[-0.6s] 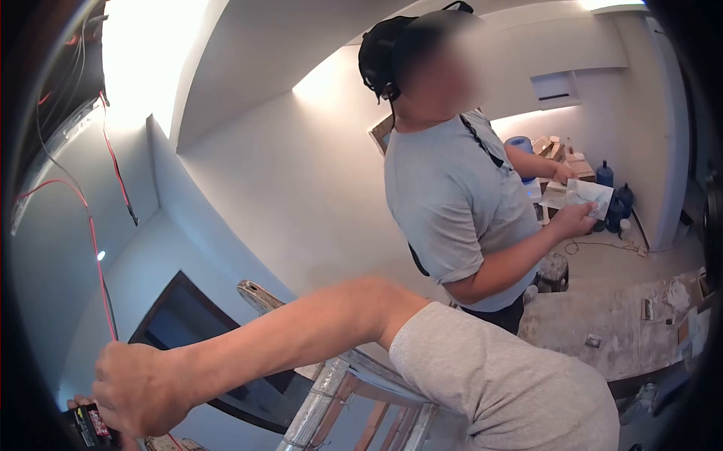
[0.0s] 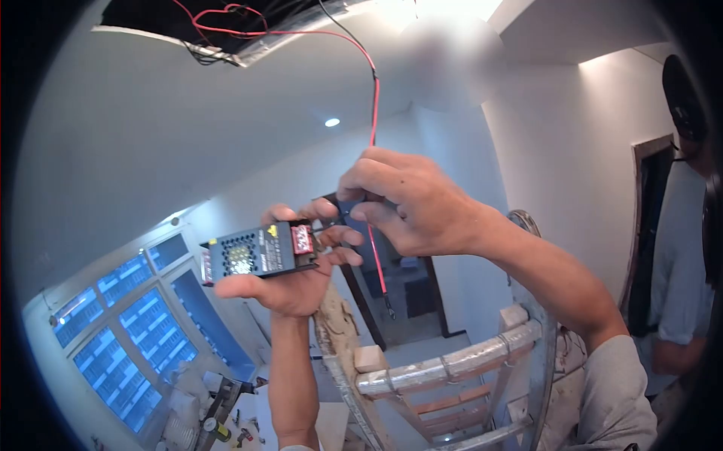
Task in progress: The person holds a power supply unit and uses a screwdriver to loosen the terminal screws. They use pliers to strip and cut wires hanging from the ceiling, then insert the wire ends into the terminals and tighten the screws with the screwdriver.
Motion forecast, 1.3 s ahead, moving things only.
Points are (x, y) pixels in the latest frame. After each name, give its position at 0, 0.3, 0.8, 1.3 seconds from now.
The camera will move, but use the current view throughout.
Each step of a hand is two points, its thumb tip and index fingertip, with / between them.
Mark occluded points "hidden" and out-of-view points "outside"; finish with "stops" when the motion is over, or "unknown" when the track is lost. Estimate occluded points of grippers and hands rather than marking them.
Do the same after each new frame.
black power supply unit: (260, 251) (250, 261) (252, 283) (260, 286)
long red and black wire: (375, 118) (369, 107) (355, 110) (358, 113)
left hand: (214, 287)/(288, 209) (215, 301)/(289, 215) (271, 314)/(291, 214) (303, 298)/(294, 218)
right hand: (367, 207)/(353, 193) (366, 209)/(363, 197) (378, 222)/(363, 217) (367, 267)/(352, 261)

